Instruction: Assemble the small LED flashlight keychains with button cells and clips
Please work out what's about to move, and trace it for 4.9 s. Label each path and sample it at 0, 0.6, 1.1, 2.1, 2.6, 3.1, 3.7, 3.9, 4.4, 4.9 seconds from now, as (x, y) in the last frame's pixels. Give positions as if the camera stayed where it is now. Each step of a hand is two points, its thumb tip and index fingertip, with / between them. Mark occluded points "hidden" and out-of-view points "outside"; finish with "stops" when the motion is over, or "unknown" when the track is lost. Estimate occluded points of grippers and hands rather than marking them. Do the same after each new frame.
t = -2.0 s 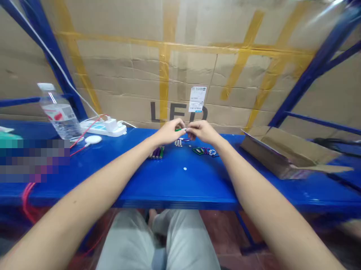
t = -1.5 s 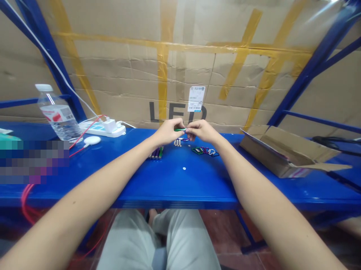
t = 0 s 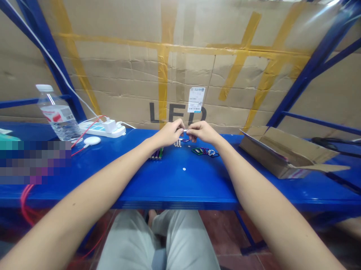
left hand: (182, 130)/(184, 131) (183, 130)/(185, 130) (184, 130)/(186, 129) (185, 133)/(185, 135) (186, 134)/(187, 135) (185, 130)/(185, 136) (184, 128)/(184, 130) (184, 129)/(184, 130) (177, 121)/(179, 124) (177, 125)/(179, 128)
right hand: (184, 132)/(190, 137) (184, 134)/(190, 138) (186, 132)/(191, 136) (187, 135)/(191, 138) (188, 134)/(191, 137) (189, 135)/(192, 133) (185, 128)/(188, 135) (186, 132)/(189, 136) (195, 148)/(196, 149) (190, 150)/(191, 149)

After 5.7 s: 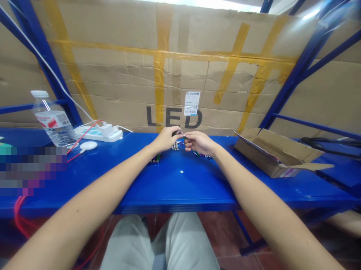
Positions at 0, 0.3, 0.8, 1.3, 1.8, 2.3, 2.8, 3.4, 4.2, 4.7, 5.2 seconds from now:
green mini flashlight: (178, 133) (179, 135) (179, 135) (179, 135) (179, 136) (180, 135) (183, 134) (179, 141) stops
small carabiner clip: (185, 137) (185, 139) hidden hidden hidden (188, 140) (191, 149) (187, 150) (189, 152) (195, 153) (194, 153)
left hand: (182, 135)/(182, 137) (184, 137)/(181, 139) (182, 136)/(182, 138) (182, 137)/(183, 138) (178, 136)/(182, 135) (186, 137)/(186, 133) (175, 122)/(179, 127) (170, 114)/(184, 128) (163, 114)/(180, 124) stops
right hand: (183, 137)/(185, 137) (183, 139)/(185, 139) (188, 136)/(184, 140) (186, 137)/(183, 141) (188, 137)/(183, 137) (183, 138)/(183, 141) (184, 137)/(187, 136) (179, 142)/(183, 143) (180, 144)/(183, 145) stops

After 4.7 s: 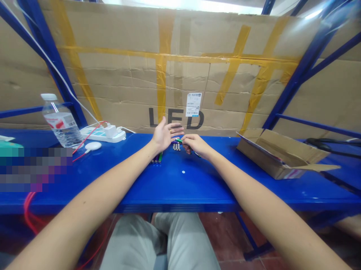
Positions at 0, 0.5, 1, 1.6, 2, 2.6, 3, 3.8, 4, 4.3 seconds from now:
small carabiner clip: (196, 154) (196, 153) (196, 154) (196, 153) (196, 153) (196, 152) (192, 141) (187, 140) (187, 142) (188, 143)
left hand: (164, 115)/(180, 125) (165, 115)/(181, 125) (165, 115)/(181, 125) (166, 115)/(182, 126) (166, 115)/(182, 126) (185, 131)/(184, 136) (180, 135)/(180, 135) (172, 137)/(173, 137) (172, 138)/(174, 139) (174, 139)/(176, 140)
right hand: (182, 143)/(186, 144) (184, 144)/(183, 146) (183, 145)/(184, 147) (181, 143)/(183, 144) (181, 143)/(183, 144) (183, 141)/(184, 142) (191, 144)/(189, 136) (186, 135)/(183, 137) (186, 136)/(183, 137) (187, 138)/(185, 139)

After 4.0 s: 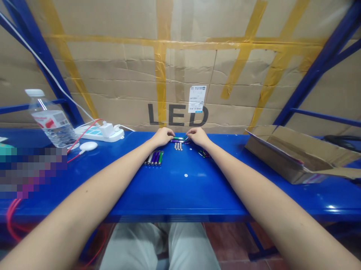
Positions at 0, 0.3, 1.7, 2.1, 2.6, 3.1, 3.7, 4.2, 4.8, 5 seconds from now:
green mini flashlight: (160, 158) (160, 158) (160, 158) (160, 158) (160, 158) (160, 158) (160, 158) (160, 158) (185, 166) (198, 169)
left hand: (174, 137)/(176, 137) (176, 137)/(178, 138) (178, 136)/(180, 139) (177, 135)/(179, 138) (177, 135)/(179, 138) (176, 135)/(178, 138) (164, 142)/(165, 142) (161, 151)/(161, 152) (169, 154)/(169, 154) (175, 150)/(174, 151)
right hand: (189, 135)/(185, 135) (190, 136)/(188, 137) (190, 138)/(181, 138) (190, 139)/(181, 139) (190, 139)/(180, 137) (192, 140)/(181, 137) (185, 136)/(180, 139) (170, 156)/(158, 157) (180, 167)/(181, 165) (193, 170)/(195, 164)

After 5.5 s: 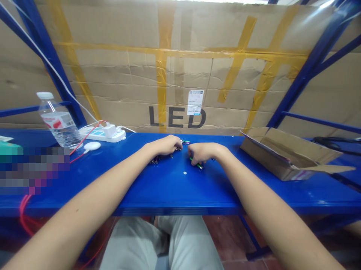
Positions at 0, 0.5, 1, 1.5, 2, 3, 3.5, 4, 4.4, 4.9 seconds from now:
green mini flashlight: (198, 164) (194, 153) (188, 143) (187, 144) hidden hidden hidden (186, 138) (187, 137) (187, 135)
left hand: (175, 147)/(183, 150) (171, 146)/(181, 148) (169, 148)/(175, 150) (169, 152)/(172, 153) (169, 153)/(174, 153) (185, 139)/(188, 140) (185, 139)/(188, 140) (184, 138)/(188, 138) (183, 140)/(184, 140) (183, 141)/(184, 139)
right hand: (195, 165)/(191, 162) (194, 153)/(188, 149) (189, 145)/(188, 141) (188, 148)/(187, 143) (188, 148)/(185, 147) (185, 143)/(186, 141) (185, 142)/(186, 141) (187, 142)/(184, 140) (190, 139)/(185, 137) (191, 137)/(184, 137)

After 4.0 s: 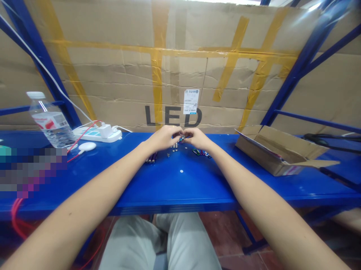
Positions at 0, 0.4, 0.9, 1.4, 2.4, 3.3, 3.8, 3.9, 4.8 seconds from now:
green mini flashlight: (182, 137) (183, 136) (183, 134) stops
right hand: (183, 141)/(181, 139) (186, 138)/(181, 136) (187, 135)/(180, 136) (184, 133)/(184, 127) (183, 127)/(185, 128) stops

